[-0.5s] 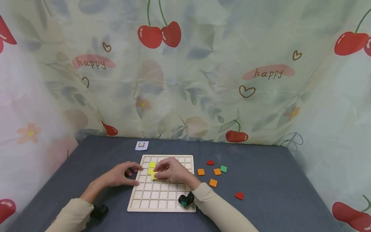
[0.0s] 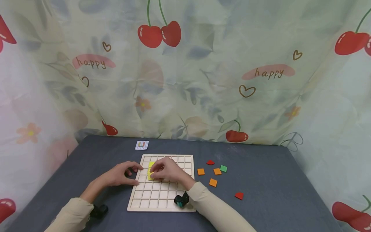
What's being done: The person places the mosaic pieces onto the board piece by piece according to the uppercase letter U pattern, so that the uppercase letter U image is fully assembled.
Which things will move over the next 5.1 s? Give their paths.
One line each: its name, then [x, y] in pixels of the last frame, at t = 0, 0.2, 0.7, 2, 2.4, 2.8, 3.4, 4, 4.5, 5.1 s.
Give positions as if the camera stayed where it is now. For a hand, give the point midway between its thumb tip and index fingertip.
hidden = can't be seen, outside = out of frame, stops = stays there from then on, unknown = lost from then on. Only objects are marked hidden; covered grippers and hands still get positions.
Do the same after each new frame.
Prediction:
right hand: [152, 172] [151, 173] [150, 174] [153, 173] [159, 169] [169, 166] [188, 163] [201, 165] [212, 164] [225, 169]

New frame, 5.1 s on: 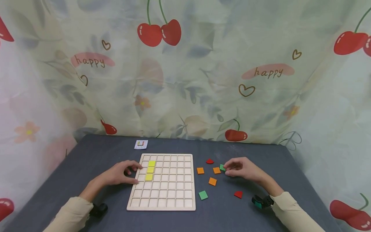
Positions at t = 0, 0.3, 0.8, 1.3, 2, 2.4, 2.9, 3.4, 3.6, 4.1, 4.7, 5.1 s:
red quarter-circle tile: [238, 194] [238, 194] [238, 194] [238, 193] [238, 192] [239, 191] [234, 188] [223, 185] [219, 185] [210, 183] [197, 182] [187, 181]
right hand: [224, 169] [230, 175] [235, 185] [235, 190] [235, 190] [235, 189] [231, 186] [220, 183] [216, 183] [207, 182] [196, 177] [186, 176]

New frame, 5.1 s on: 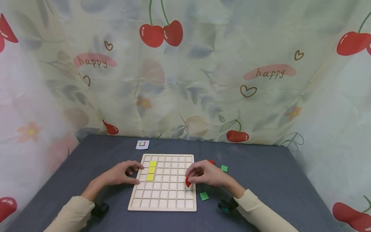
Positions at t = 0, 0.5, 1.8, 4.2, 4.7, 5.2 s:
red quarter-circle tile: [188, 182] [175, 181] [151, 183] stops
right hand: [187, 177] [174, 176] [150, 177] [148, 180] [156, 174] [172, 168]

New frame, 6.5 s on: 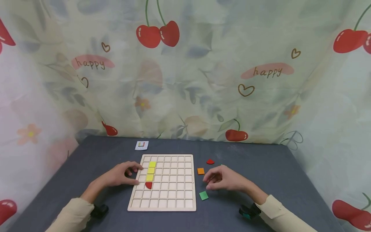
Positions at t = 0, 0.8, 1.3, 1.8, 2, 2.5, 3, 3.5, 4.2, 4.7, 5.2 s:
green square tile: [204, 195] [204, 195] [204, 195] [203, 194] [203, 194] [204, 195] [204, 197] [205, 195] [198, 189] [188, 190] [179, 188]
right hand: [205, 182] [205, 187] [202, 190] [201, 192] [201, 193] [202, 193] [203, 192] [204, 191] [198, 185] [188, 185] [180, 183]

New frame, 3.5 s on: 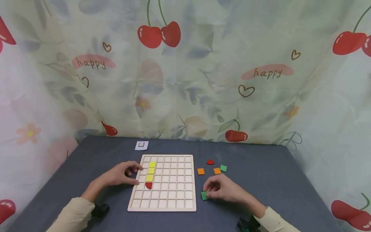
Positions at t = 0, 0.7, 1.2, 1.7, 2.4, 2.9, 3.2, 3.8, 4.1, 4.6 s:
green square tile: [205, 195] [198, 190] [188, 190] [179, 188] [166, 184] [160, 185] [158, 185] stops
right hand: [204, 191] [198, 185] [189, 185] [180, 183] [168, 179] [163, 181] [159, 180] stops

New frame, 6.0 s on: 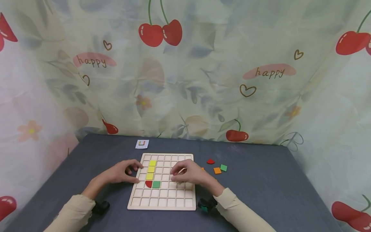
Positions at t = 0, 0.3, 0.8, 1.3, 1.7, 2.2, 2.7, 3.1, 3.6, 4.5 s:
right hand: [172, 174] [180, 173] [195, 169] [212, 164] [223, 160] [224, 162] stops

